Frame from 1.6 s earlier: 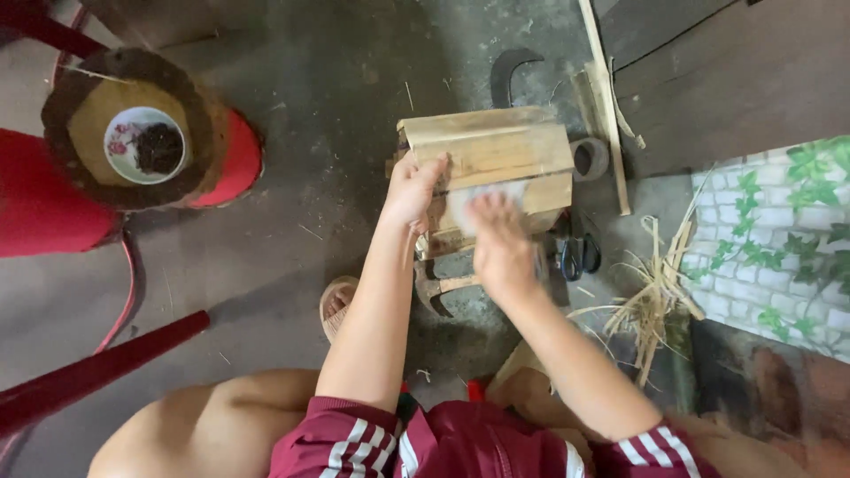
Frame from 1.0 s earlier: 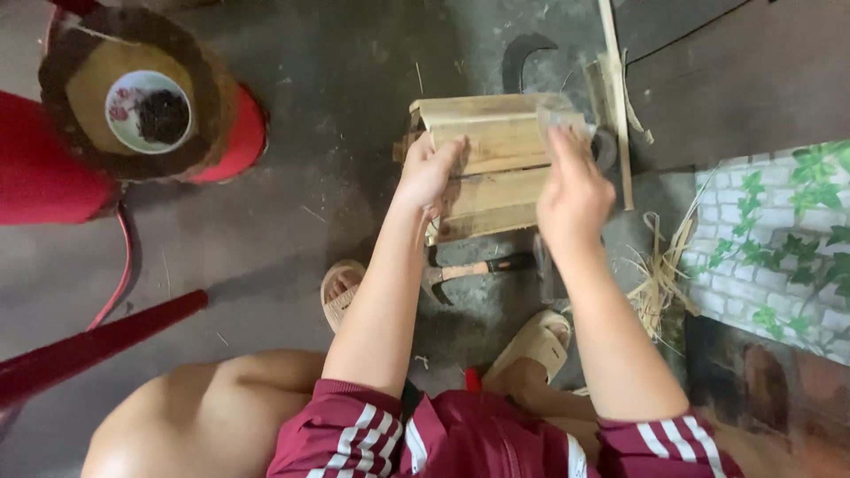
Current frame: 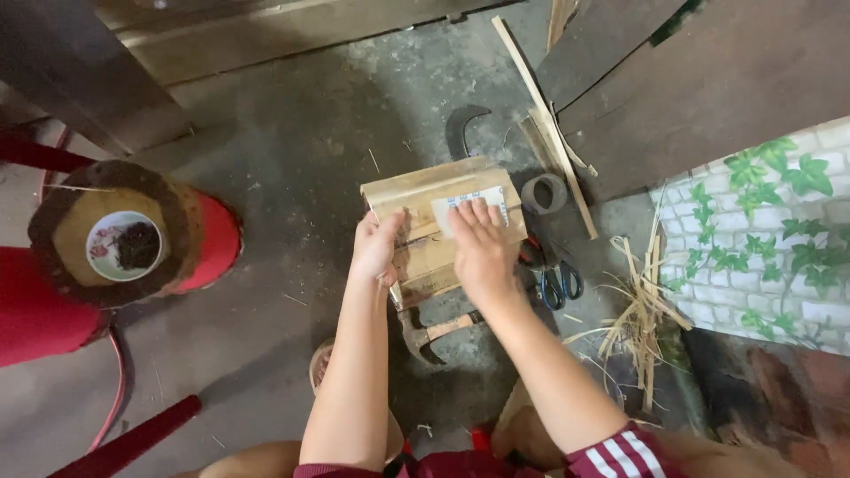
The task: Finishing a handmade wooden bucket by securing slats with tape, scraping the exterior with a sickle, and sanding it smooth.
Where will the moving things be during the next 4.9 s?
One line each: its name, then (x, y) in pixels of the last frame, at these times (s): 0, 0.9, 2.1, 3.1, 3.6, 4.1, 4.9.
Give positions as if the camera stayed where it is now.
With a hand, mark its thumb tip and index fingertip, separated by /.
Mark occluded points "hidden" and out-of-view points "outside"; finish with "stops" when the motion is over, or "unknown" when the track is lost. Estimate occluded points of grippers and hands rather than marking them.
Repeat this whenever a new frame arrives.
red sandpaper sheet with white backing: (469, 210) (488, 199) (547, 334) (555, 362) (558, 351) (473, 198) (463, 225)
left hand: (402, 206)/(399, 206) (397, 205)/(393, 207) (397, 202)/(394, 195) (398, 200)/(391, 191) (396, 202)/(391, 194) (409, 204)/(394, 192) (412, 202)/(399, 191)
right hand: (456, 229)/(447, 213) (490, 218)/(478, 198) (581, 350)/(568, 345) (595, 377)/(590, 353) (598, 369)/(586, 334) (460, 210)/(451, 198) (470, 254)/(456, 240)

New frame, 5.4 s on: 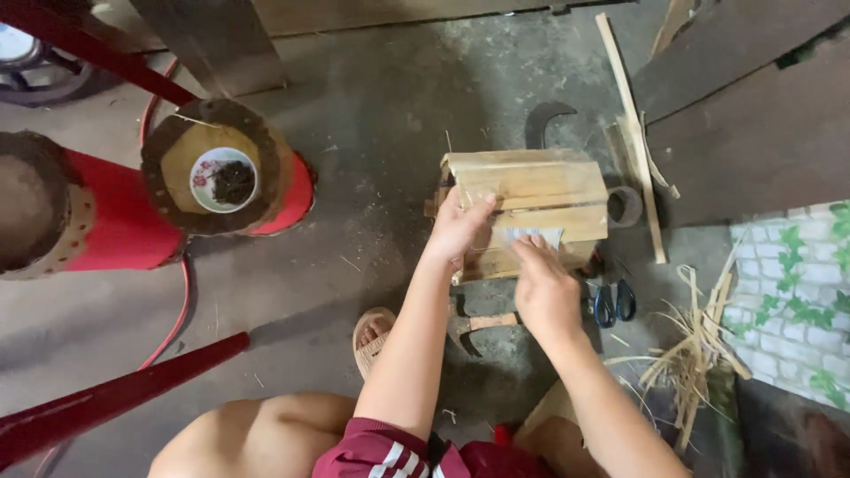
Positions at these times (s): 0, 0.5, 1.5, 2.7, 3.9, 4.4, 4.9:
red sandpaper sheet with white backing: (533, 240) (570, 189) (559, 213) (574, 195) (630, 252) (592, 271) (605, 269)
left hand: (500, 191)/(485, 177) (498, 193)/(484, 180) (503, 195)/(490, 183) (501, 194)/(490, 185) (495, 185)/(478, 174) (452, 178)/(447, 181) (447, 184)/(447, 191)
right hand: (524, 262)/(513, 244) (578, 211)/(571, 190) (544, 235)/(534, 215) (560, 215)/(553, 198) (643, 255)/(642, 250) (600, 269)/(602, 264) (624, 275)/(629, 267)

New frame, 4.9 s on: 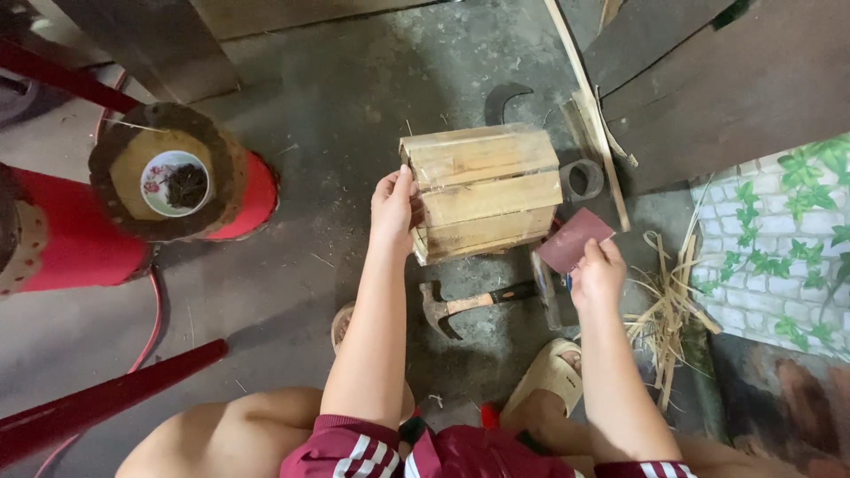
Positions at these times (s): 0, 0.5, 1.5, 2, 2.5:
red sandpaper sheet with white backing: (574, 242) (508, 170) (521, 163) (523, 143) hidden
left hand: (405, 168)/(407, 175) (435, 167)/(435, 161) (429, 164)/(437, 168) (430, 169)/(436, 173) (319, 145)/(326, 160)
right hand: (592, 245)/(597, 238) (493, 188)/(484, 172) (509, 184)/(504, 161) (519, 170)/(512, 157) (573, 222)/(594, 195)

